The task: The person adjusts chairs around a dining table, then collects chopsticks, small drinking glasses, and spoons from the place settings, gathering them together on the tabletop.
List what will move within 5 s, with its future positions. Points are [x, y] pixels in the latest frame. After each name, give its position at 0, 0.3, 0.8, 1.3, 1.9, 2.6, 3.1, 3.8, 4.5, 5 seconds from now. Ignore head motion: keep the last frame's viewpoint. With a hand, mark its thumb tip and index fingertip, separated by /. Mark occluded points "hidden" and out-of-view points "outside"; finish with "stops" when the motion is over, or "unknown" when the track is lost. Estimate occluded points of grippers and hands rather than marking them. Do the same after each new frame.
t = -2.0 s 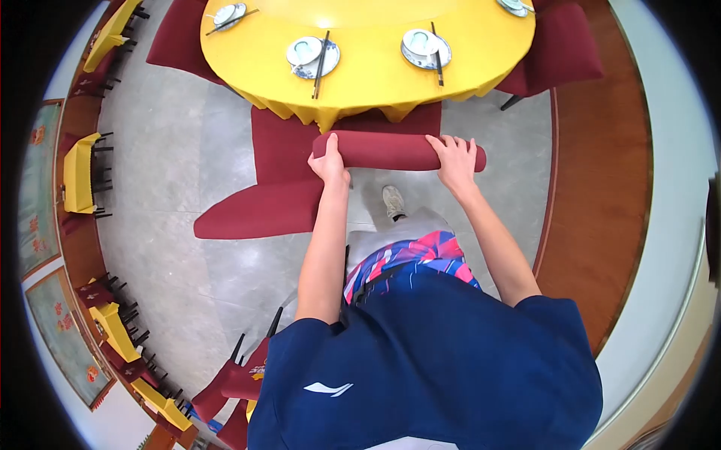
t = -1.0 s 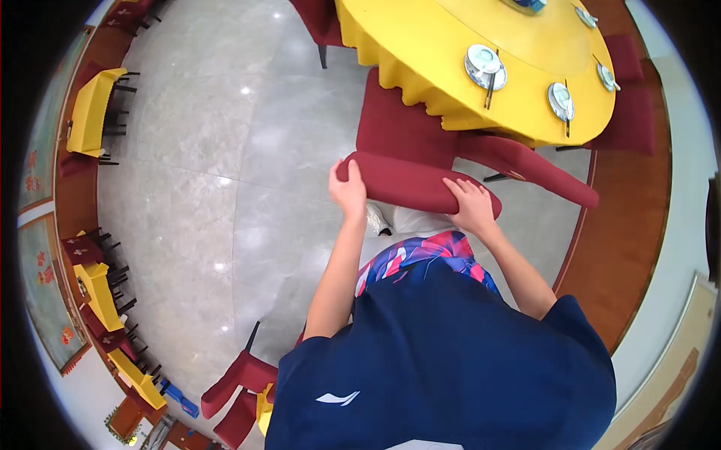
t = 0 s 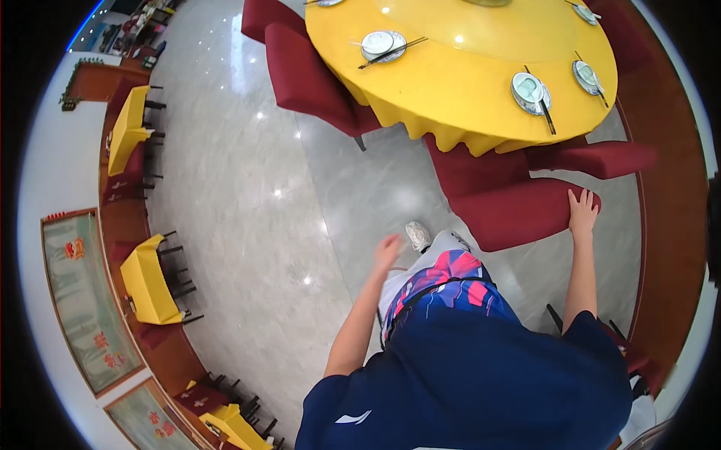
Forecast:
pair of black chopsticks: [540, 100] [540, 100] [540, 100] [540, 100] [539, 96] [539, 102] [498, 100] [453, 80] [453, 78] [453, 85]
pair of black chopsticks: [393, 53] [393, 53] [393, 53] [396, 53] [426, 71] [446, 76] [453, 78] [446, 85] [452, 78] [452, 84]
left hand: [399, 238]/[398, 235] [324, 246]/[331, 246] [330, 110]/[336, 112] [361, 59]/[366, 73] [392, 82]/[386, 91] [423, 86]/[408, 89] [437, 88]/[429, 81] [441, 93]/[435, 92] [338, 71]/[345, 73] [231, 134]/[237, 133]
right hand: [578, 213]/[573, 190] [560, 218]/[561, 197] [368, 204]/[373, 192] [412, 209]/[413, 211] [548, 112]/[550, 115] [550, 125]/[547, 128] [494, 127]/[491, 124] [456, 92]/[464, 94] [441, 87]/[458, 90] [375, 68]/[378, 69]

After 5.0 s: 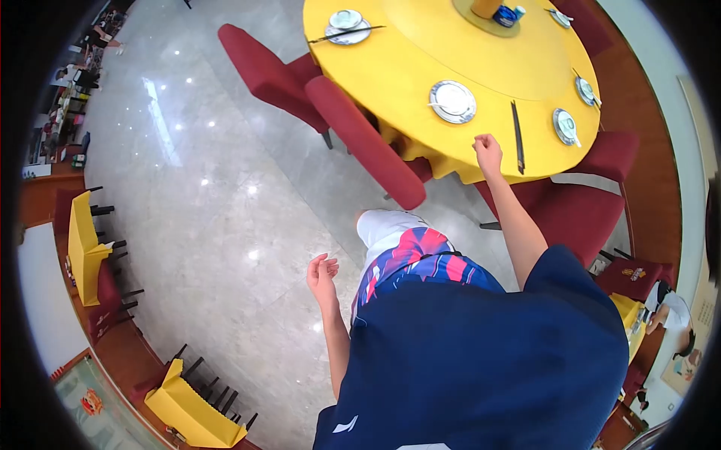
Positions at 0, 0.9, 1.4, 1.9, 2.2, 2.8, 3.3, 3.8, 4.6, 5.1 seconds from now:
bunch of black chopsticks: [346, 34] [349, 34] [344, 37] outside outside outside outside outside outside outside
left hand: [321, 260]/[326, 255] [188, 252]/[191, 255] [151, 106]/[152, 109] outside outside outside outside outside outside outside
right hand: [477, 140]/[476, 139] [313, 38]/[316, 46] [306, 45]/[302, 49] outside outside outside outside outside outside outside

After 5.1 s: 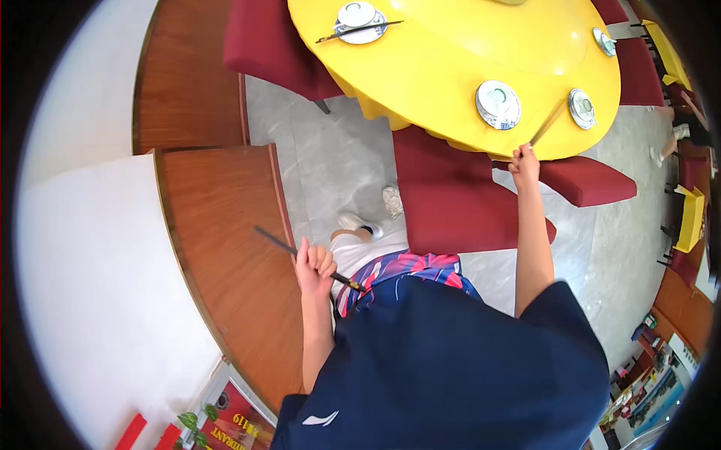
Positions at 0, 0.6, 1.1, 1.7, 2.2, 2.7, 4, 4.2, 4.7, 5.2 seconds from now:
bunch of black chopsticks: [309, 259] [221, 154] [179, 100] [193, 9] outside outside hidden hidden hidden hidden
pair of black chopsticks: [548, 123] [218, 151] hidden hidden hidden hidden hidden hidden hidden hidden
pair of black chopsticks: [359, 30] [359, 30] [362, 30] [365, 11] outside hidden hidden hidden hidden hidden
left hand: [300, 238]/[309, 265] [228, 138]/[225, 157] [184, 89]/[176, 105] [200, 2]/[203, 3] outside outside unknown
right hand: [526, 141]/[521, 147] [246, 189]/[259, 196] [315, 33]/[316, 43] [303, 16]/[297, 19] outside outside unknown

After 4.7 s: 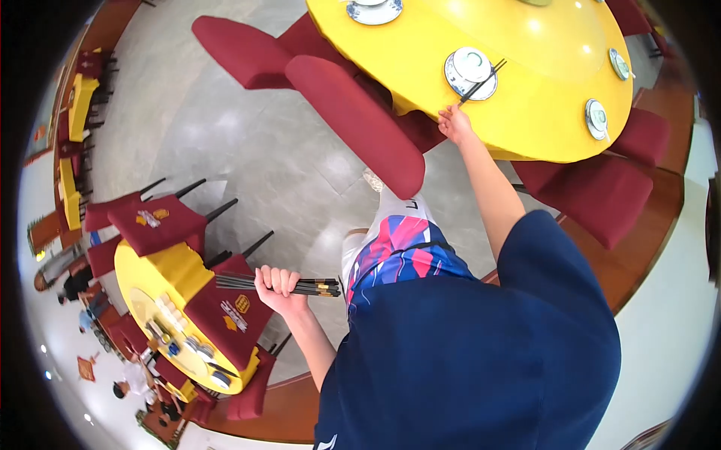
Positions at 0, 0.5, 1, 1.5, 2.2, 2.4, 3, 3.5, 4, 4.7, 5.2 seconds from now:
bunch of black chopsticks: [278, 285] [227, 143] [140, 122] [116, 63] outside outside outside outside outside outside outside
pair of black chopsticks: [481, 83] [411, 49] [134, 114] hidden hidden hidden hidden hidden hidden hidden hidden
left hand: [257, 270]/[269, 287] [228, 127]/[245, 129] [141, 114]/[146, 117] [120, 57]/[120, 66] outside outside outside outside outside outside outside
right hand: [454, 103]/[445, 108] [382, 104]/[373, 112] [153, 147]/[164, 148] [120, 78]/[132, 75] outside outside outside outside outside outside outside

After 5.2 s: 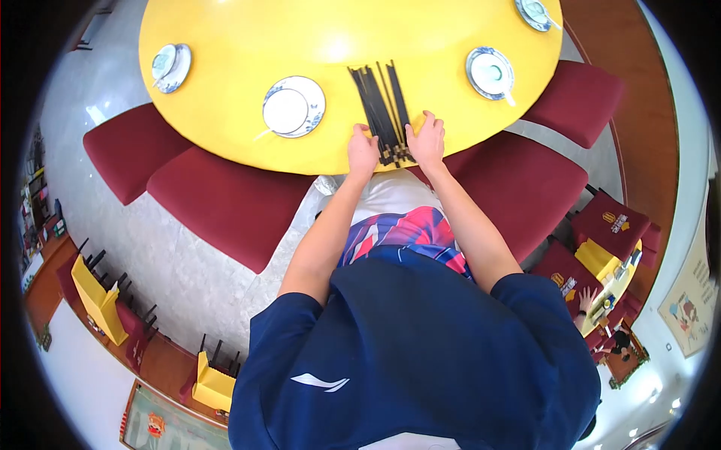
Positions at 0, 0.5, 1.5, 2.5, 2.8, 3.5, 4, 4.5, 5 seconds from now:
small clear drinking glass: [285, 110] [285, 110] [318, 95] [350, 96] [350, 93] stops
small clear drinking glass: [491, 73] [491, 73] [491, 73] [487, 73] [474, 77] [360, 109] hidden hidden hidden
left hand: [377, 140]/[367, 132] [364, 156]/[356, 146] [245, 210]/[246, 202] [352, 113]/[334, 95] [356, 105]/[336, 89] [267, 236]/[255, 219] [230, 244]/[231, 241] [236, 235]/[234, 230] [233, 237]/[233, 232]
right hand: [411, 126]/[427, 112] [420, 128]/[429, 116] [311, 104]/[311, 83] [490, 79]/[489, 63] [472, 80]/[476, 68] [352, 122]/[361, 108] [295, 140]/[301, 124] [153, 70]/[148, 65] [156, 64]/[149, 61]

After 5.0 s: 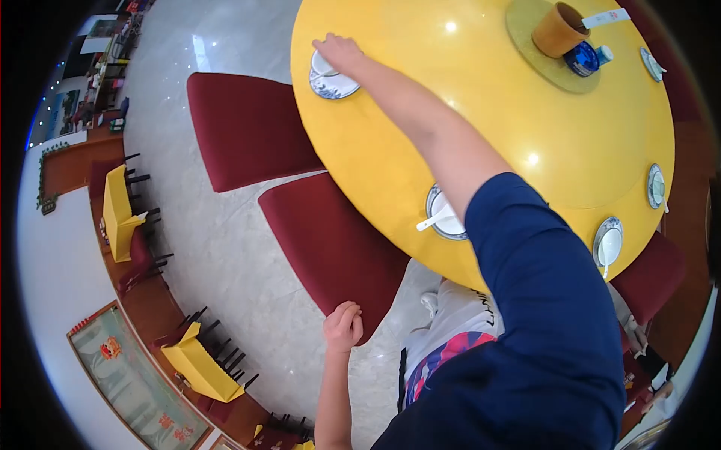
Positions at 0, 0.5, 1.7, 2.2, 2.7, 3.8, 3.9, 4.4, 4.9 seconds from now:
small clear drinking glass: [326, 54] [492, 139] [501, 231] [500, 230] [500, 230] hidden hidden hidden hidden
left hand: [351, 312]/[355, 308] [356, 317]/[360, 317] [358, 324]/[363, 325] [359, 335]/[364, 334] [427, 353]/[428, 350] [676, 281]/[677, 273] [683, 267]/[684, 260] [687, 227]/[685, 217] [670, 183]/[669, 172]
right hand: [327, 53]/[318, 43] [484, 161]/[498, 136] [505, 270]/[503, 253] [485, 390]/[493, 384] [507, 377]/[505, 376] [622, 363]/[619, 363] [628, 351]/[626, 351] [681, 269]/[681, 264] [707, 180]/[707, 178]

